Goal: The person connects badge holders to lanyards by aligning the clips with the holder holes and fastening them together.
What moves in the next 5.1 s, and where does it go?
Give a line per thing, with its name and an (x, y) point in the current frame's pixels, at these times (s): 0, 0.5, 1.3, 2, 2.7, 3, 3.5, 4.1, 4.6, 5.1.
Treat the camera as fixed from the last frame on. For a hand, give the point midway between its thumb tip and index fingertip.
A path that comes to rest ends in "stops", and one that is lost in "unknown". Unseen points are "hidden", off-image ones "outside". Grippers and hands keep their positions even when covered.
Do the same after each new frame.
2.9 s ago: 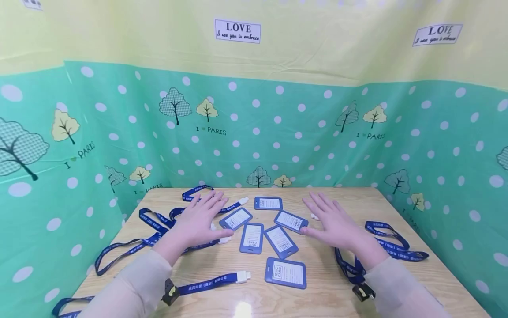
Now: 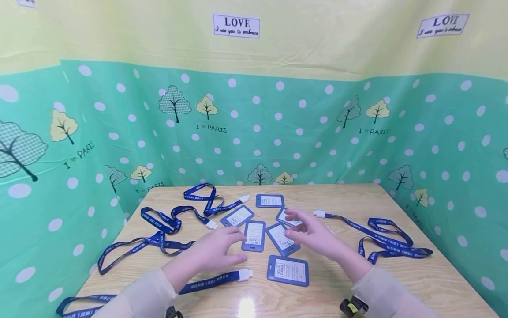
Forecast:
left hand: (245, 250) (246, 265) (244, 276) (241, 281) stops
right hand: (282, 223) (276, 231) (270, 242) (267, 248) (269, 257) (270, 258) (277, 255) (287, 268) (293, 278) (295, 280)

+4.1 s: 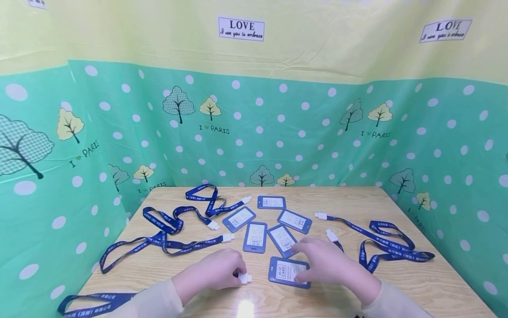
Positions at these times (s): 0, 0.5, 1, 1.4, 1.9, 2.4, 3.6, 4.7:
blue badge holder: (290, 272) (290, 272) (290, 272) (290, 273) (288, 273) (286, 275) (280, 278) (275, 279)
right hand: (289, 270) (295, 280) (297, 282) (297, 282) (297, 283) (295, 284) (288, 286) (282, 287)

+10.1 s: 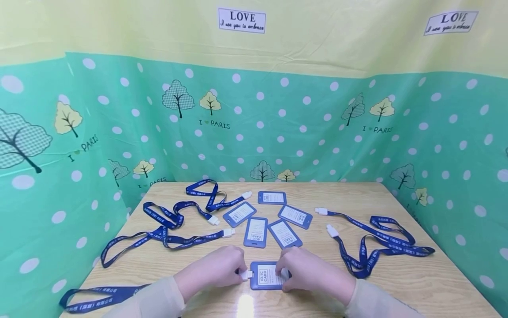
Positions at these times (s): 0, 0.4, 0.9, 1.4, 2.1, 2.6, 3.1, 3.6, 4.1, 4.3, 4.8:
blue lanyard with white clip: (118, 292) (119, 291) (119, 292) (119, 291) (119, 291) (118, 291) (118, 292) (116, 293) (115, 294) (107, 293) (107, 293)
left hand: (240, 283) (241, 283) (238, 284) (240, 283) (237, 285) (238, 284) (239, 283) (236, 286) (239, 284) (241, 276) (242, 256)
right hand: (274, 287) (274, 286) (273, 285) (273, 284) (271, 285) (270, 285) (270, 288) (269, 289) (270, 284) (271, 276) (271, 254)

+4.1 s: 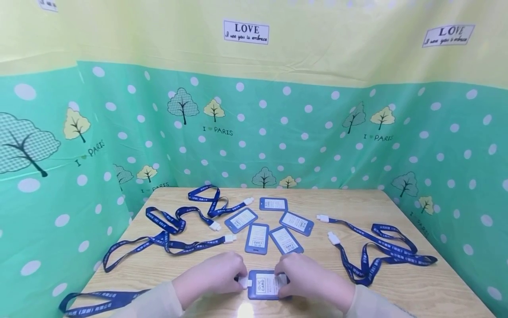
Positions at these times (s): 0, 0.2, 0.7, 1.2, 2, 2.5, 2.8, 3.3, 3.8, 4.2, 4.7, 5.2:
left hand: (241, 289) (243, 282) (244, 261) (246, 240) (241, 223) (237, 220) (233, 219) (232, 222) (232, 226) (231, 232) (229, 238) (229, 239)
right hand: (272, 290) (272, 282) (272, 260) (277, 237) (276, 220) (270, 217) (266, 216) (260, 217) (251, 219) (248, 221) stops

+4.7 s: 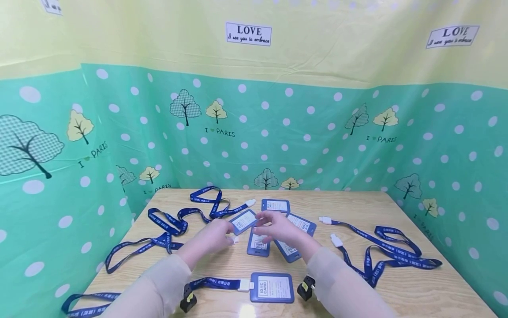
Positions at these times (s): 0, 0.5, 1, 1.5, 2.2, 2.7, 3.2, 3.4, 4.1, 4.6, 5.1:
left hand: (231, 240) (230, 241) (230, 244) (230, 247) (229, 254) stops
right hand: (251, 224) (251, 226) (249, 228) (250, 231) (249, 241) (251, 237) (254, 229) (257, 225) (261, 220) (260, 227) (259, 236)

